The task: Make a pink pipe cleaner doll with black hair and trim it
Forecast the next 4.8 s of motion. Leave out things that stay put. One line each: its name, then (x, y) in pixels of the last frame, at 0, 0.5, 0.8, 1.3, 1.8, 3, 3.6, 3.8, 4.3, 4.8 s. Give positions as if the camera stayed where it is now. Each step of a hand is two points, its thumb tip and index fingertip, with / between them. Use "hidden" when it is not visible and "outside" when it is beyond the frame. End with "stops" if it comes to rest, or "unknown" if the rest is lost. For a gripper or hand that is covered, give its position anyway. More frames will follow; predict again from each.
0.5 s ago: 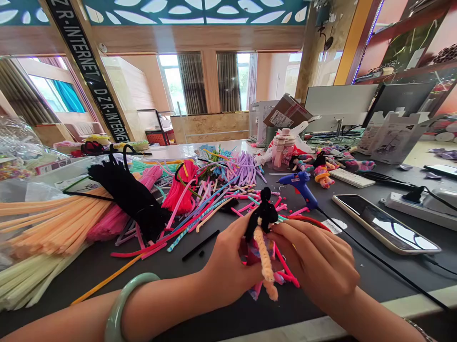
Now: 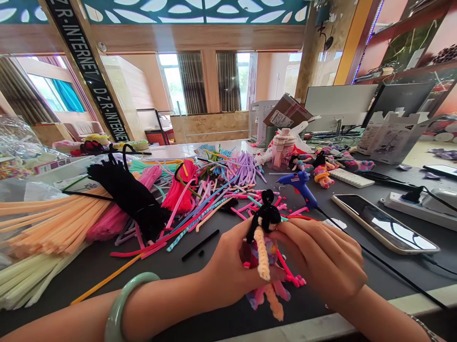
left hand: (294, 284)/(276, 236) (300, 286)/(279, 241) (298, 283)/(277, 240) (287, 264)/(270, 235) (286, 271)/(272, 241) (291, 283)/(273, 248) (293, 284)/(275, 248) (290, 279)/(275, 243) (291, 283)/(274, 246) (276, 264)/(272, 245)
right hand: (276, 233)/(275, 230) (281, 230)/(277, 229) (281, 227)/(276, 226) (279, 224)/(279, 216) (283, 220)/(278, 218) (281, 227)/(278, 222) (281, 226)/(278, 223) (281, 229)/(276, 222) (277, 227)/(275, 223) (289, 222)/(278, 218)

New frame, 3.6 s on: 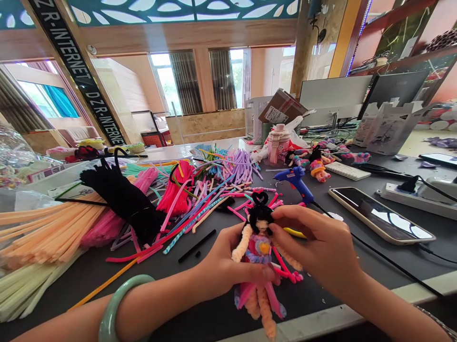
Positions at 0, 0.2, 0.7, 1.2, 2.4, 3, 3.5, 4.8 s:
left hand: (285, 282)/(269, 246) (282, 278)/(269, 241) (283, 281)/(268, 244) (268, 263)/(266, 244) (283, 286)/(281, 230) (292, 302)/(281, 231) (292, 300)/(279, 233) (266, 277)/(266, 239)
right hand: (274, 224)/(271, 221) (274, 226)/(269, 220) (271, 225)/(269, 221) (282, 219)/(271, 216) (272, 233)/(273, 223) (276, 228)/(270, 224) (278, 227)/(269, 226) (283, 229)/(267, 222)

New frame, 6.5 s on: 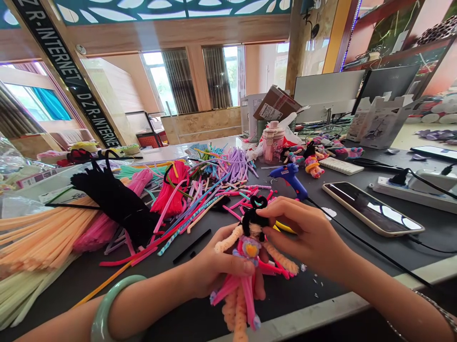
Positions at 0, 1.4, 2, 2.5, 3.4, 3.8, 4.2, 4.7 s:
pink pipe cleaner doll with black hair: (247, 260) (255, 266) (253, 259) (243, 246) (242, 254) stops
left hand: (253, 274)/(260, 248) (278, 303)/(269, 255) (280, 306)/(269, 242) (254, 245)/(249, 234) (243, 252)/(263, 262) (246, 258)/(270, 260) (243, 257)/(264, 263) (245, 260)/(263, 259)
right hand: (267, 227)/(258, 221) (260, 241)/(263, 232) (261, 235)/(255, 230) (294, 187)/(302, 216) (266, 228)/(253, 235) (270, 226)/(261, 244) (267, 230)/(259, 233) (271, 229)/(267, 241)

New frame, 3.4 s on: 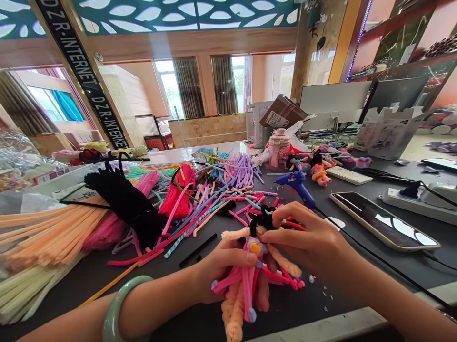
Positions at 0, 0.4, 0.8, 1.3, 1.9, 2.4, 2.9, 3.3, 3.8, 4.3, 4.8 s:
pink pipe cleaner doll with black hair: (251, 260) (253, 261) (251, 261) (252, 263) (258, 270) (260, 271) (261, 272) (260, 267) stops
left hand: (252, 258)/(272, 269) (255, 264)/(279, 268) (253, 263)/(273, 271) (254, 266)/(272, 267) (275, 288)/(275, 258) (288, 293)/(279, 260) (289, 294)/(286, 258) (275, 280)/(272, 254) (265, 273)/(268, 254) (281, 289)/(279, 249) (283, 285)/(276, 247)
right hand: (275, 235)/(263, 241) (280, 233)/(271, 251) (276, 237)/(269, 240) (281, 237)/(276, 249) (273, 239)/(268, 239) (273, 238)/(271, 248) (272, 240)/(271, 250) (290, 216)/(294, 231) (291, 206)/(290, 211) (274, 234)/(272, 229) (277, 245)/(275, 252)

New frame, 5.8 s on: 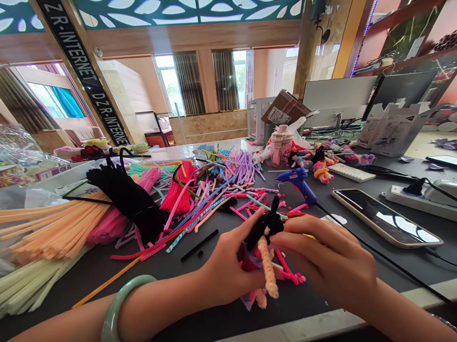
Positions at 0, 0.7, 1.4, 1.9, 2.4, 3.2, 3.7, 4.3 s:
pink pipe cleaner doll with black hair: (258, 250) (252, 236) (258, 234) (257, 233) (259, 233) (260, 233) (264, 236) (259, 226)
left hand: (275, 277)/(265, 210) (255, 246)/(245, 217) (253, 248)/(256, 221) (257, 249)/(251, 222) (257, 249)/(253, 223) (254, 246)/(258, 228) (254, 250)/(266, 233) (256, 248)/(253, 218)
right hand: (287, 237)/(274, 247) (291, 228)/(280, 235) (275, 229)/(274, 216) (272, 232)/(272, 221) (269, 247)/(265, 244) (277, 222)/(291, 237) (268, 266)/(279, 291) (272, 257)/(250, 248)

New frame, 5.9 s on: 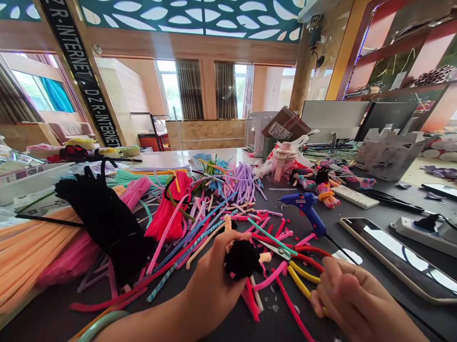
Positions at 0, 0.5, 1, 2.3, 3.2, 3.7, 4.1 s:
pink pipe cleaner doll with black hair: (241, 260) (236, 242) (226, 220) (230, 241) (228, 243) (237, 230) (241, 233)
scissors with red and yellow handles: (298, 261) (298, 261) (298, 261) (291, 266) (300, 255) (316, 256) hidden
left hand: (236, 268)/(245, 239) (232, 255)/(236, 229) (225, 235)/(220, 208) (236, 242)/(233, 223) (237, 244)/(235, 234) (232, 244)/(236, 210) (219, 244)/(244, 217)

